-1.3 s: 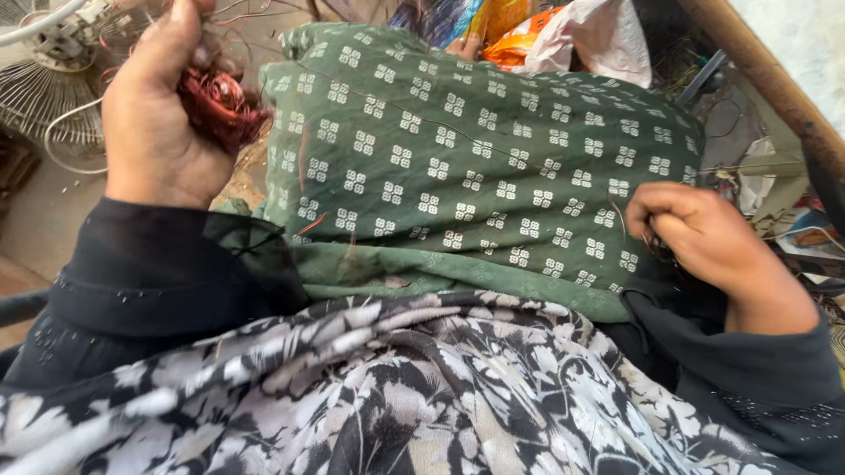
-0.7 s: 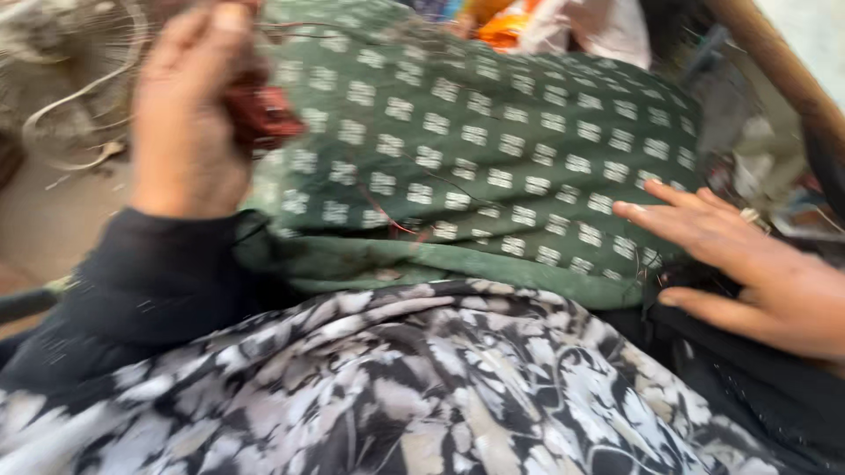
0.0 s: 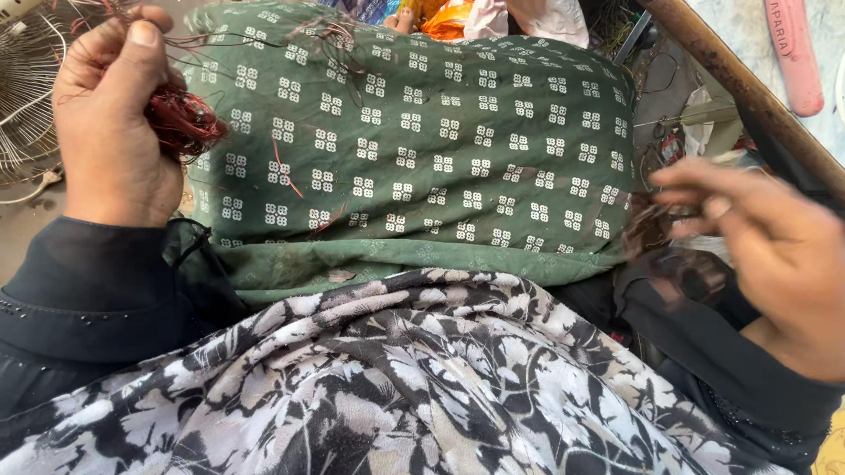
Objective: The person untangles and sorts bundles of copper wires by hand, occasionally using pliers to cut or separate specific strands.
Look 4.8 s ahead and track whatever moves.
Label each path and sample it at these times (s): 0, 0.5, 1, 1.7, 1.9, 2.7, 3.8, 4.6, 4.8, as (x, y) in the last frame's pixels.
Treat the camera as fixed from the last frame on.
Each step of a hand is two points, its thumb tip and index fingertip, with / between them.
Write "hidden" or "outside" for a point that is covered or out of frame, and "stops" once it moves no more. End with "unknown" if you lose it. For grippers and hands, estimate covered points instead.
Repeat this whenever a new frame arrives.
reddish copper wire bundle: (182, 121) (197, 127) (248, 163) (267, 184) (300, 208) (208, 141) (259, 164) (356, 210) (334, 243)
thin copper wire strands: (656, 224) (636, 219) (617, 213) (574, 214) (605, 203) hidden (613, 159) (698, 153) (724, 157)
left hand: (143, 36)/(144, 33) (165, 45)/(176, 39) (256, 99)/(270, 89) (280, 121)/(300, 117) (344, 166)/(338, 165) (191, 64)/(210, 72) (281, 156)/(290, 145) (407, 240)/(354, 169) (360, 239)/(303, 150)
right hand: (714, 205)/(692, 164) (550, 203)/(552, 180) (638, 177)/(646, 206) (559, 212)/(579, 233) (641, 185)/(657, 215) (509, 231)/(508, 213) (725, 107)/(664, 167) (792, 143)/(735, 196) outside/(765, 201)

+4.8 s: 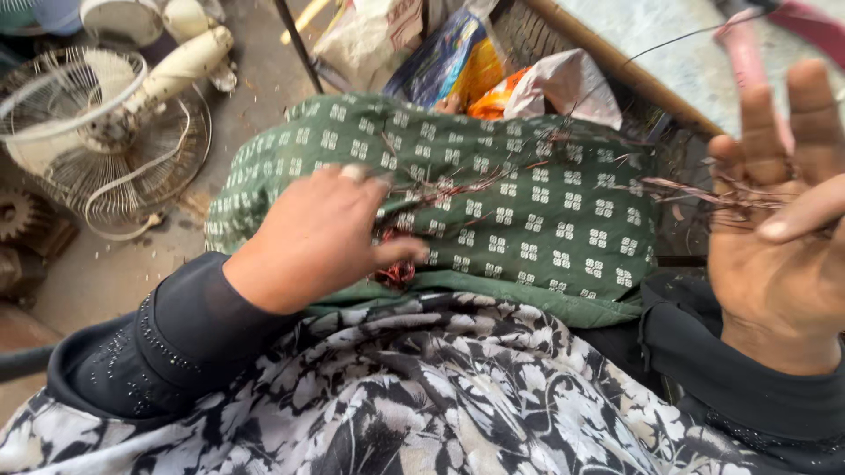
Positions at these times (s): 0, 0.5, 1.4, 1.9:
thin copper wire strands: (733, 198) (792, 114) outside outside
left hand: (416, 258)/(377, 184) (589, 166)/(605, 145) (548, 128)/(555, 143) (563, 157)/(584, 146)
right hand: outside/(774, 238) outside outside outside

